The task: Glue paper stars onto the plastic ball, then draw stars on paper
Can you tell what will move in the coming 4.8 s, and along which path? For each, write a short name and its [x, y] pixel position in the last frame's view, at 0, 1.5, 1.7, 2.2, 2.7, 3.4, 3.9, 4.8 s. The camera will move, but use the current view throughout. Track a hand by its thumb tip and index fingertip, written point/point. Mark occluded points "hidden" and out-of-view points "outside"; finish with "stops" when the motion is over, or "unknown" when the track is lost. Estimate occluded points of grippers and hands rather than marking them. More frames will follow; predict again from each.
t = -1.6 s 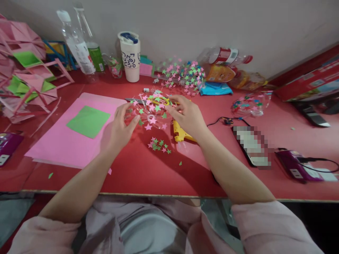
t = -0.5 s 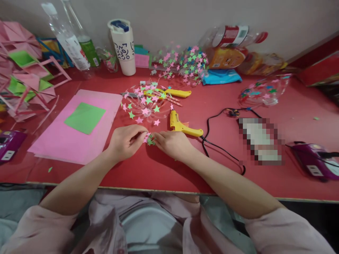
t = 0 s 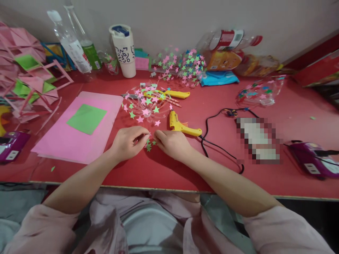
yellow hot glue gun: [179, 126] [179, 126] [179, 126] [179, 126] [176, 125] [173, 138] stops
green paper star: hidden [152, 137] [153, 137] [152, 136] [140, 124] stops
left hand: [146, 133]/[147, 137] [149, 137]/[149, 144] [149, 137]/[148, 145] [149, 137]/[147, 144] [137, 128]/[136, 135] [139, 126]/[139, 132] stops
right hand: [156, 137]/[157, 139] [155, 141]/[157, 142] [159, 138]/[157, 139] [167, 132]/[164, 131] [188, 131]/[185, 127] [162, 145]/[171, 147] unknown

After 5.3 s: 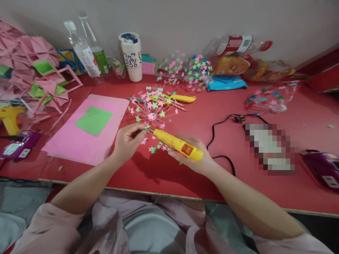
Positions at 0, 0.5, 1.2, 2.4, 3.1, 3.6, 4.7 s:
yellow hot glue gun: [177, 144] [208, 121] [183, 120] stops
green paper star: [148, 128] [152, 133] [160, 140] hidden [156, 128] [155, 128] hidden
left hand: [145, 131]/[145, 137] [149, 135]/[149, 141] [157, 141]/[155, 147] [153, 134]/[157, 129] [152, 131]/[156, 129] [152, 130]/[156, 129] [153, 125]/[150, 130]
right hand: [165, 149]/[177, 153] [193, 127]/[201, 127] [170, 141]/[169, 141] [162, 131]/[163, 133] [160, 127]/[160, 128] [159, 126]/[159, 128] [159, 129]/[159, 128]

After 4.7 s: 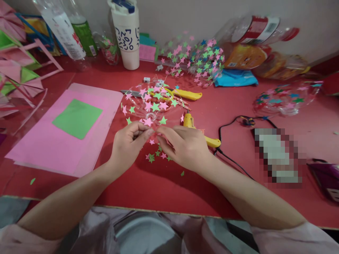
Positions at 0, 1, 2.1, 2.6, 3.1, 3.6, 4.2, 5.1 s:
left hand: [152, 130]/[148, 135] [149, 130]/[148, 133] [148, 134]/[153, 133] [148, 136]/[153, 132] [150, 136]/[155, 131] [147, 134]/[153, 130] [141, 136]/[145, 125] [139, 137]/[135, 143]
right hand: [160, 136]/[159, 133] [161, 136]/[160, 135] [158, 137]/[155, 130] [157, 133]/[155, 129] [156, 133]/[155, 125] [156, 133]/[153, 126] [165, 139]/[161, 133] [161, 152]/[166, 152]

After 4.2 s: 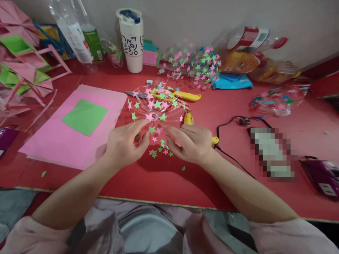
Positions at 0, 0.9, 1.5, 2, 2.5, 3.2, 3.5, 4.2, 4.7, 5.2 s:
yellow hot glue gun: [190, 123] [190, 123] [190, 123] [190, 123] [190, 123] [190, 123] [190, 123] [190, 130] [210, 116] [206, 149]
green paper star: hidden hidden hidden hidden hidden [160, 155] [161, 152] [160, 145] [158, 118] [160, 130]
left hand: [146, 132]/[150, 122] [145, 132]/[141, 137] [154, 140]/[150, 144] [165, 154]/[162, 155] [162, 153]/[158, 158] [155, 153]/[154, 157] [158, 154]/[158, 155] [157, 147]/[153, 154] [154, 123]/[154, 129] [158, 132]/[157, 139]
right hand: [168, 134]/[164, 129] [164, 149]/[168, 149] [159, 152]/[163, 156] [169, 154]/[167, 154] [169, 157]/[167, 156] [167, 156]/[160, 154] [166, 151]/[163, 149] [202, 138]/[196, 128] [209, 128]/[209, 124] [199, 162]/[193, 158]

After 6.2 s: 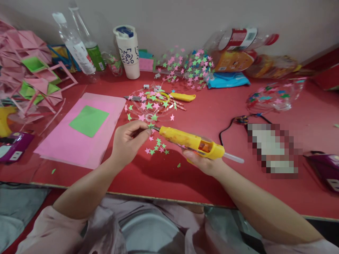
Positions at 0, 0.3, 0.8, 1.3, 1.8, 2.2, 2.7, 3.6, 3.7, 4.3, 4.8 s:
yellow hot glue gun: [191, 141] [190, 141] [190, 142] [187, 134] [185, 128] [187, 119] stops
green paper star: [151, 126] [151, 125] [151, 125] [161, 140] [165, 141] [165, 142] [164, 137] [163, 131] [163, 130] [161, 130] hidden
left hand: [149, 130]/[148, 137] [149, 130]/[148, 136] [148, 129]/[148, 137] [158, 141]/[157, 147] [164, 144]/[163, 148] [163, 144]/[159, 148] [158, 132]/[161, 125] [160, 131]/[162, 128] [160, 131]/[162, 129] [158, 129]/[159, 130] [159, 126]/[158, 129]

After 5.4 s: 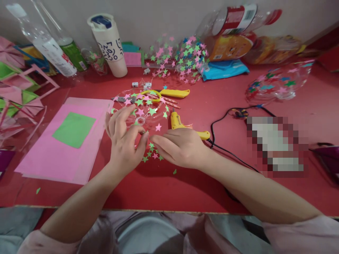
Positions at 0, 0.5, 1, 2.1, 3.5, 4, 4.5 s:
clear plastic ball with paper stars: [139, 117] [139, 116] [143, 119] [137, 121] [141, 116] [135, 114] [100, 104]
left hand: [145, 132]/[145, 136] [146, 132]/[144, 135] [147, 130]/[144, 135] [97, 110]/[92, 106] [126, 110]/[129, 107] [122, 115]/[127, 111] unknown
right hand: [158, 141]/[154, 140] [157, 142]/[155, 142] [156, 141]/[157, 144] [185, 108]/[180, 109] [180, 82]/[168, 86] [150, 98]/[150, 101] [133, 103]/[131, 101]

